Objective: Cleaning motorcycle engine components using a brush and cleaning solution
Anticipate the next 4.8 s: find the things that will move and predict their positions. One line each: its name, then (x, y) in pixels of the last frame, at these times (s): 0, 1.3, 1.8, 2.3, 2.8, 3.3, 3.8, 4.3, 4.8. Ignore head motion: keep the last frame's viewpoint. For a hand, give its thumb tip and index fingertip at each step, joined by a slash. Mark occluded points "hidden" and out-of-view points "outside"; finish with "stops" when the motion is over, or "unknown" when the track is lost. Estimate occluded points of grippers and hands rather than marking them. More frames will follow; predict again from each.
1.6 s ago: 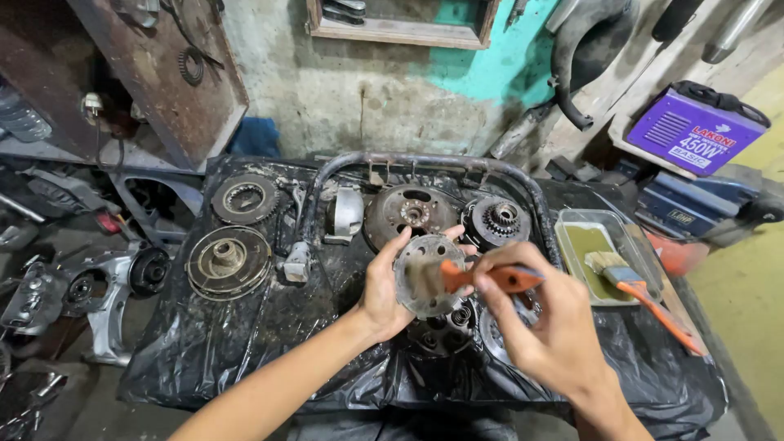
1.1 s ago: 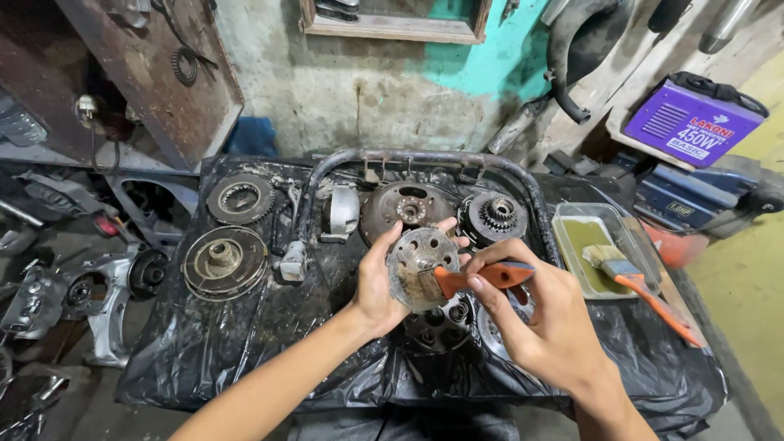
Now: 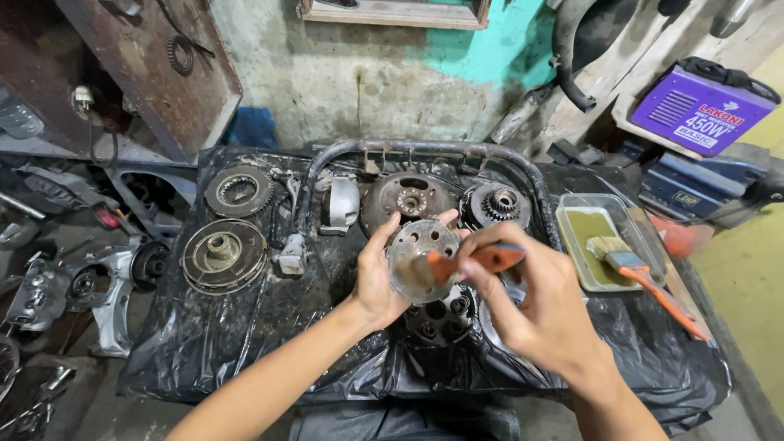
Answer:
orange-handled paintbrush: (463, 263) (512, 226) (496, 290) (493, 280) (519, 274) (480, 298) (442, 289) (469, 217) (466, 223)
right hand: (465, 265)/(464, 259) (536, 213)/(535, 210) (528, 282)/(518, 280) (521, 267)/(514, 267) (550, 260)/(546, 264) (503, 309)/(494, 299) (450, 303)/(448, 299) (479, 211)/(479, 214) (482, 210)/(476, 210)

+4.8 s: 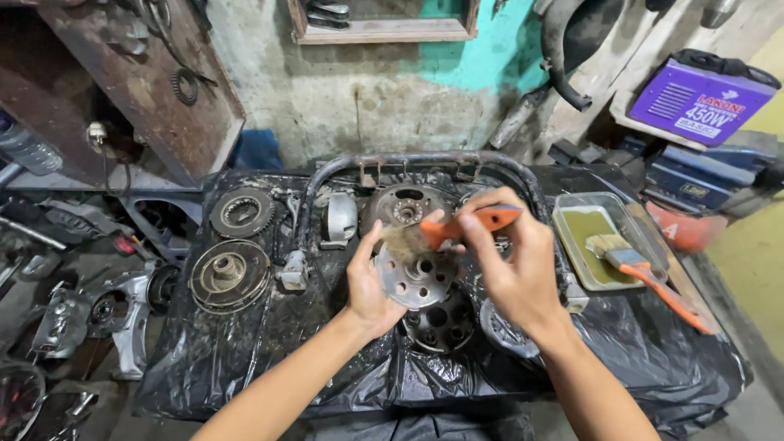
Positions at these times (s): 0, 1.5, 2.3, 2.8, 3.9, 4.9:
orange-handled paintbrush: (448, 230) (501, 248) (453, 310) (489, 289) (504, 283) (498, 250)
right hand: (463, 217)/(458, 217) (523, 230)/(519, 231) (467, 317)/(460, 313) (511, 279)/(505, 282) (530, 266)/(523, 273) (513, 237)/(504, 246)

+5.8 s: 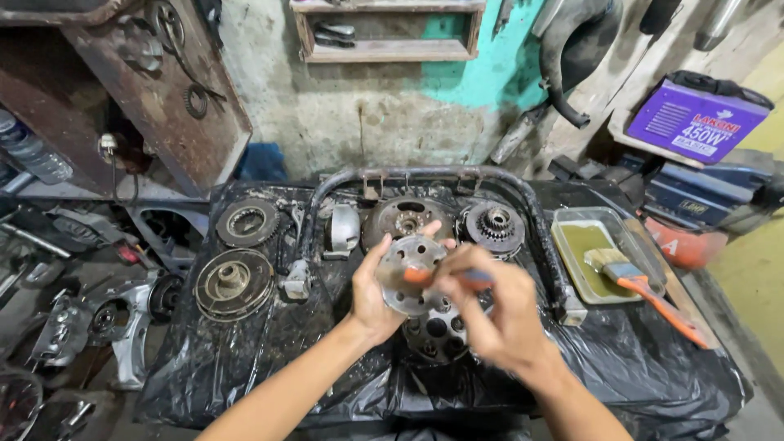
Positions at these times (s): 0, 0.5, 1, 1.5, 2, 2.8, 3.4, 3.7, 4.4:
orange-handled paintbrush: (435, 279) (469, 247) (495, 264) (495, 278) (508, 274) (448, 276) (430, 300) (496, 277) (462, 286)
left hand: (385, 238)/(434, 224) (389, 242)/(437, 226) (377, 235)/(429, 219) (382, 231)/(434, 219) (399, 235)/(450, 230) (398, 239)/(454, 236) (400, 240)/(451, 232) (394, 236)/(450, 230) (401, 241)/(457, 236)
right hand: (432, 280)/(431, 283) (485, 234)/(478, 240) (504, 245)/(498, 255) (510, 269)/(503, 277) (522, 273)/(518, 274) (457, 289)/(455, 282) (441, 316)/(436, 319) (509, 278)/(507, 283) (471, 302)/(465, 298)

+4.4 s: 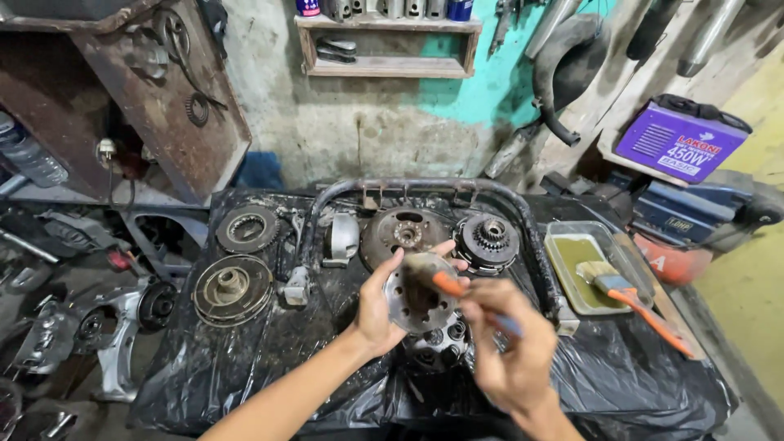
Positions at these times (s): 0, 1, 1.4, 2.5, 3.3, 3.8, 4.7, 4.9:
silver perforated metal disc with hub: (423, 293) (422, 293) (429, 307) (421, 291) (412, 283) (401, 295) (341, 335) (354, 334)
orange-handled paintbrush: (461, 292) (493, 291) (481, 308) (437, 299) (411, 320) (573, 363) (415, 307) (488, 309)
left hand: (402, 250)/(455, 245) (399, 249)/(452, 241) (413, 261)/(467, 259) (400, 248)/(452, 246) (392, 243)/(439, 238) (376, 264)/(417, 236) (323, 326)/(324, 306) (329, 329)/(325, 309)
right hand: (469, 307)/(463, 304) (502, 300)/(496, 298) (492, 333)/(485, 320) (450, 315)/(440, 315) (404, 345)/(404, 330) (555, 358)/(535, 343) (349, 348)/(351, 319) (413, 346)/(410, 311)

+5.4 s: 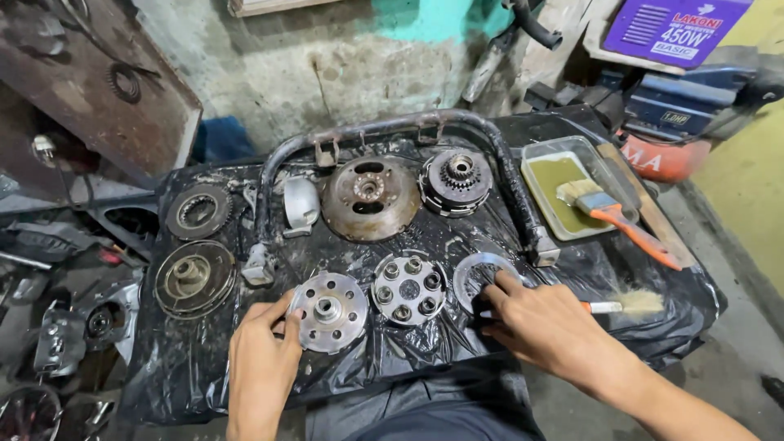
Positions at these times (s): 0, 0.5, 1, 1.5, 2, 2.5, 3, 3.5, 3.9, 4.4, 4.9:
orange-handled paintbrush: (581, 309) (597, 308) (541, 226) (480, 251) (494, 249) (480, 268) (453, 266) (448, 289) (485, 249) (441, 273) (463, 288)
steel ring plate with inner teeth: (488, 284) (485, 277) (461, 253) (400, 283) (401, 278) (389, 283) (426, 218) (421, 225) (420, 236) (406, 229) (420, 244)
left hand: (294, 314)/(290, 293) (277, 315)/(288, 295) (339, 302)/(347, 273) (321, 303)/(331, 276) (313, 304)/(321, 254) (360, 250)/(423, 225) (398, 173)/(477, 184) (400, 178)/(477, 185) (404, 188)/(476, 196) (384, 185)/(450, 186) (397, 191)/(459, 194)
right hand: (484, 330)/(501, 310) (502, 306)/(521, 284) (519, 238)/(490, 234) (424, 260)/(425, 259) (432, 252)/(427, 248) (476, 267)/(451, 277) (490, 308)/(470, 289) (476, 341)/(460, 317) (520, 286)/(501, 269) (476, 292)/(453, 285) (491, 307)/(474, 295)

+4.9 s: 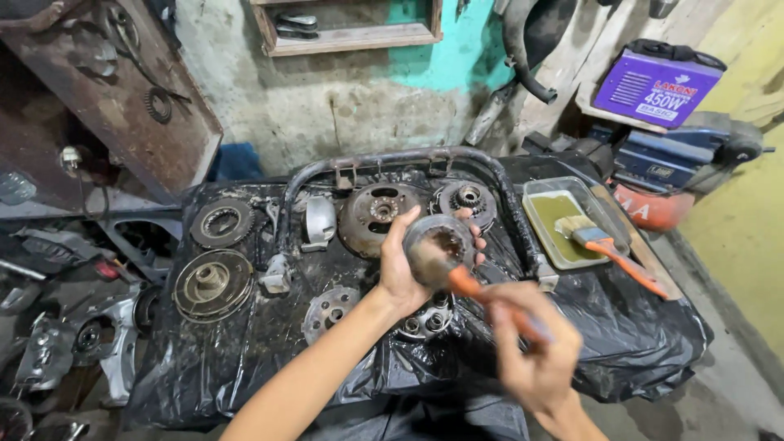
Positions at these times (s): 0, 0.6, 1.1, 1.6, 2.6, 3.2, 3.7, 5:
orange-handled paintbrush: (475, 292) (484, 271) (472, 293) (492, 284) (516, 255) (515, 264) (491, 274) (488, 279)
steel ring plate with inner teeth: (439, 251) (435, 247) (433, 242) (435, 242) (431, 239) (434, 242) (429, 240) (427, 239)
left hand: (417, 208)/(470, 215) (415, 208)/(464, 219) (414, 207)/(469, 215) (412, 206)/(470, 213) (411, 209)/(461, 213) (416, 211)/(467, 214) (411, 206)/(464, 210) (407, 206)/(455, 210)
right hand: (501, 308)/(485, 298) (497, 282)/(488, 278) (490, 300)/(476, 296) (512, 310)/(504, 312) (548, 269)/(534, 270) (542, 268)/(527, 271) (504, 291)/(496, 288) (499, 295)/(494, 291)

